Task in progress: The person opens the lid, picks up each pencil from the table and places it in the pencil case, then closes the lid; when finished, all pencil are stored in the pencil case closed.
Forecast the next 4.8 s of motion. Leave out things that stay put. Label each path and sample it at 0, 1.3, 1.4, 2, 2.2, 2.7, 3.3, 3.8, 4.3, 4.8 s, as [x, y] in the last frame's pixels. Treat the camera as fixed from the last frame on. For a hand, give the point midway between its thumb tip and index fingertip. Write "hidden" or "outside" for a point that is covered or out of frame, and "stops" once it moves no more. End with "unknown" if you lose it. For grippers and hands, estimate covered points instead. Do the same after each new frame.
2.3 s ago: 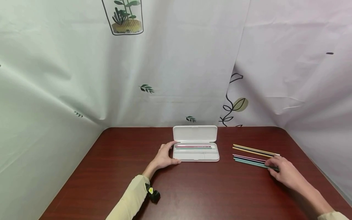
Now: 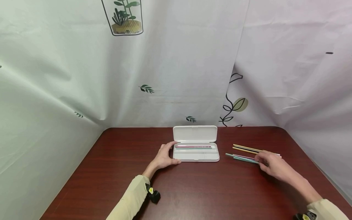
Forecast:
teal pencil: [247, 159] [208, 148] [204, 148] [196, 148] stops
right hand: [258, 165] [222, 151] [219, 151] [210, 150] [208, 150] [203, 150] [201, 151] [202, 149] [231, 154] [262, 167]

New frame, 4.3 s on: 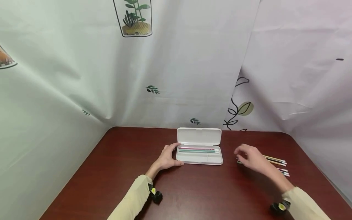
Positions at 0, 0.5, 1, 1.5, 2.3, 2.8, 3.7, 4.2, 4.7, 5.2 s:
teal pencil: [263, 168] [263, 168] [261, 168] [260, 168] [260, 169] [260, 169] [242, 159] [227, 154] [216, 151] [206, 151]
right hand: [236, 157] [267, 172] [275, 177] [277, 178] [278, 178] [277, 179] [258, 166] [243, 161] [232, 156] [221, 154]

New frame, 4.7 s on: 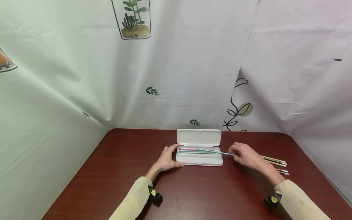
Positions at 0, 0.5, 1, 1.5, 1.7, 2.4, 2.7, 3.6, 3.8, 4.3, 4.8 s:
teal pencil: [216, 152] [206, 152] [200, 152] stops
right hand: [232, 157] [221, 155] [215, 155] [211, 154] [210, 154] [220, 155] [243, 161] [276, 176] [277, 176] stops

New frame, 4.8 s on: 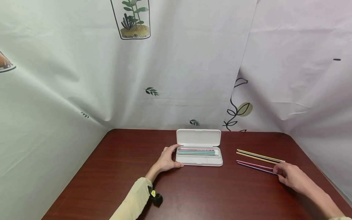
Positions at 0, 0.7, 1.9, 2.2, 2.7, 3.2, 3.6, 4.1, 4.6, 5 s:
dark blue pencil: [261, 169] [259, 168] [224, 153] [217, 152] [206, 151] [199, 151] stops
right hand: [278, 178] [277, 178] [238, 159] [231, 156] [223, 154] [214, 153] [211, 154] [210, 155] [211, 153] [233, 154]

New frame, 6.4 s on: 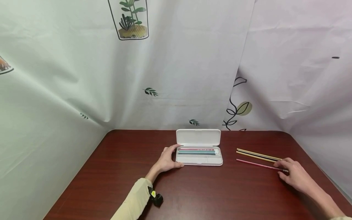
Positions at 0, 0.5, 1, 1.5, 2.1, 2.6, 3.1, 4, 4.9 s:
pink pencil: [261, 165] [261, 165] [261, 165] [260, 164] [248, 159] [234, 154] [223, 152] [204, 150] [198, 151]
right hand: [278, 173] [279, 173] [279, 174] [279, 175] [266, 168] [251, 160] [239, 156] [221, 153] [212, 153]

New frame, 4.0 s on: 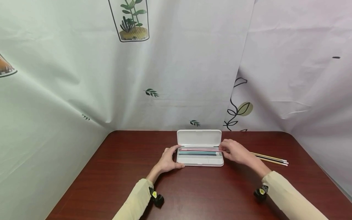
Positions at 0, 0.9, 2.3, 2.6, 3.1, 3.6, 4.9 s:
yellow pencil: [262, 159] [262, 159] [262, 159] [261, 158] [261, 159] [261, 159] [242, 153]
right hand: [222, 154] [213, 154] [259, 160] [271, 164] [272, 165] [273, 166] [255, 159]

